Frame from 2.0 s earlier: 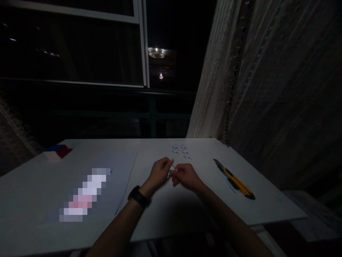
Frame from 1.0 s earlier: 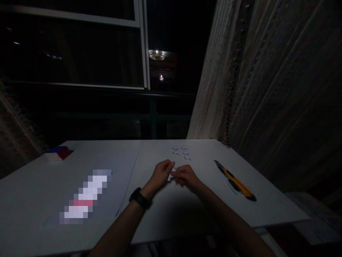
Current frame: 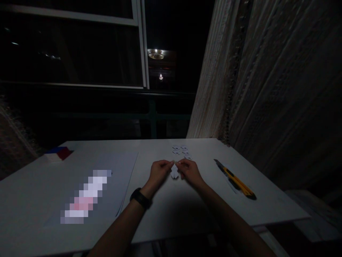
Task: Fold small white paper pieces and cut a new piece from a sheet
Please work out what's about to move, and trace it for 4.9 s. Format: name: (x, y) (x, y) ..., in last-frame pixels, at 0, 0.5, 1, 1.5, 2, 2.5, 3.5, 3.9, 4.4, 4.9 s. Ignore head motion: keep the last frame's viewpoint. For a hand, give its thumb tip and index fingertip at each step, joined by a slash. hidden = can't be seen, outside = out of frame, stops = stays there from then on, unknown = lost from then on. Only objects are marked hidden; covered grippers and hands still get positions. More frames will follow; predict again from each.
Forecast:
small folded white paper piece: (174, 171) (171, 163) (173, 167) (173, 166) (173, 166) (173, 167) (174, 168) (174, 167) (176, 167) (176, 171)
left hand: (175, 162)/(173, 167) (172, 161)/(169, 161) (174, 162)/(170, 165) (174, 163)/(169, 165) (175, 163)/(169, 165) (174, 162)/(172, 164) (175, 163)/(172, 161) (177, 165)/(173, 161) (177, 168)/(176, 164) (180, 172)/(179, 172)
right hand: (176, 164)/(178, 167) (177, 166)/(177, 158) (177, 166)/(173, 166) (178, 165)/(174, 165) (177, 166)/(174, 165) (177, 165)/(174, 165) (177, 164)/(175, 165) (177, 164)/(177, 165) (178, 163)/(180, 164) (177, 168)/(178, 169)

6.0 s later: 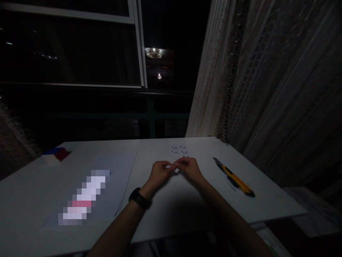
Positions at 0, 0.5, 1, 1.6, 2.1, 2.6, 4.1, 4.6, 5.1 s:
left hand: (178, 166)/(176, 168) (179, 171)/(175, 165) (178, 170)/(176, 171) (173, 164)/(170, 167) (174, 161)/(172, 164) (175, 164)/(174, 161) (174, 164)/(173, 166) (174, 166)/(169, 171) (174, 167)/(171, 173)
right hand: (175, 164)/(176, 165) (177, 163)/(178, 166) (176, 165)/(176, 169) (172, 166)/(173, 162) (173, 165)/(175, 162) (175, 166)/(175, 165) (175, 167)/(176, 170) (173, 171)/(176, 171) (175, 174)/(174, 166)

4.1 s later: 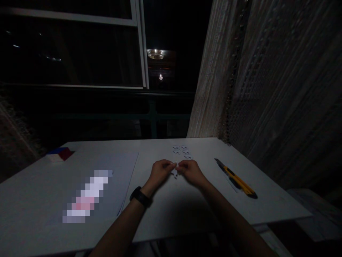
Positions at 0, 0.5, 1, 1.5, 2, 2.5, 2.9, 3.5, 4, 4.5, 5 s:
small folded white paper piece: (175, 171) (175, 172) (174, 174) (174, 170) (173, 167) (172, 167) (172, 168) (172, 169) (174, 163) stops
right hand: (176, 168)/(177, 171) (175, 171)/(177, 172) (177, 174)/(175, 166) (175, 171)/(177, 165) (174, 167)/(178, 162) (174, 167)/(176, 164) (174, 167)/(175, 166) (176, 166)/(176, 166) stops

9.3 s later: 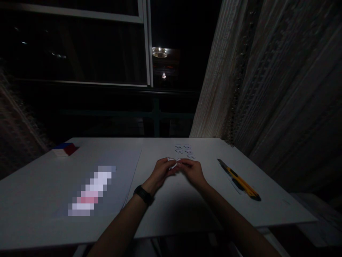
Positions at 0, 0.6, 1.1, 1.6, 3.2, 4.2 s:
right hand: (178, 165)/(177, 163) (179, 164)/(178, 163) (179, 165)/(177, 163) (179, 165)/(177, 164) (177, 163)/(177, 169) (177, 165)/(179, 170)

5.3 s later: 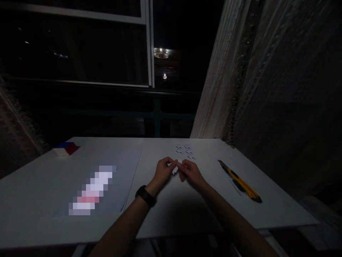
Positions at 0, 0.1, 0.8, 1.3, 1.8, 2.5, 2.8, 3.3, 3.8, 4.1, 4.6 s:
small folded white paper piece: (175, 169) (175, 169) (177, 168) (179, 169) (181, 168) (179, 163) (176, 162) (178, 160) (179, 164) (177, 166) (179, 167)
left hand: (178, 161)/(176, 167) (178, 161)/(176, 167) (178, 159)/(176, 167) (180, 162)/(178, 168) (181, 165)/(180, 168) (170, 154)/(176, 159) (173, 159)/(173, 158) (176, 159)/(175, 157) (178, 162)/(176, 159) (178, 163)/(176, 162) (180, 164)/(177, 164)
right hand: (179, 164)/(182, 169) (178, 164)/(182, 169) (179, 163)/(183, 170) (179, 168)/(186, 171) (177, 172)/(181, 172) (187, 167)/(179, 161) (183, 168)/(176, 161) (178, 166)/(181, 160) (180, 164)/(182, 163) (178, 165)/(180, 165) (179, 165)/(183, 166)

